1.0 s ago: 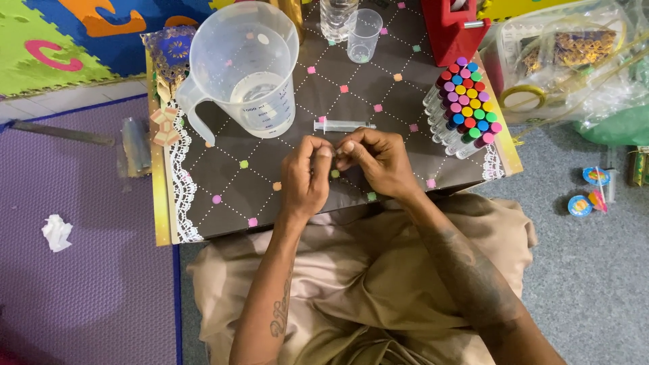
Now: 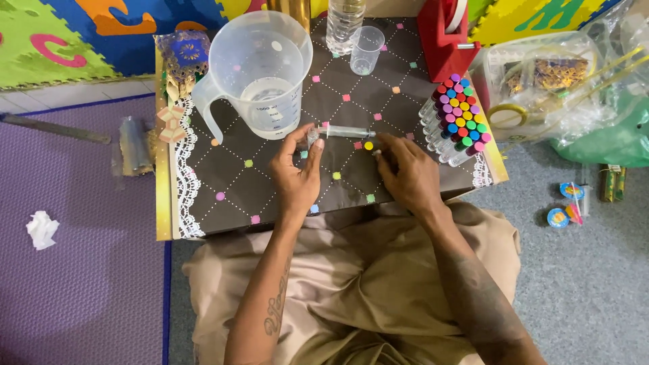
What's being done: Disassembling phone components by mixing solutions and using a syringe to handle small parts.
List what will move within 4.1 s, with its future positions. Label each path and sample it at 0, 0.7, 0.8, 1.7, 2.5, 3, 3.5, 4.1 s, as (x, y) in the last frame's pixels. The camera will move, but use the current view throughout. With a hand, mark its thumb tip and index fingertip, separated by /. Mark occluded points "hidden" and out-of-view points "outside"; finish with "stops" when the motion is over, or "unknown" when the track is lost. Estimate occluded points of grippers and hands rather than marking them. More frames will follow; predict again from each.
clear plastic syringe: (346, 132) (346, 132) (346, 132) (318, 75) (243, 70) (242, 75) (244, 83) (250, 84)
left hand: (319, 142)/(313, 127) (312, 147)/(307, 131) (311, 147)/(304, 132) (311, 150)/(306, 139) stops
right hand: (378, 157)/(379, 137) (398, 153)/(387, 133) (392, 149)/(381, 132) (318, 73)/(304, 48) (211, 54)/(214, 60) (229, 71)/(229, 74) (250, 75)/(232, 88) (253, 76)/(239, 83)

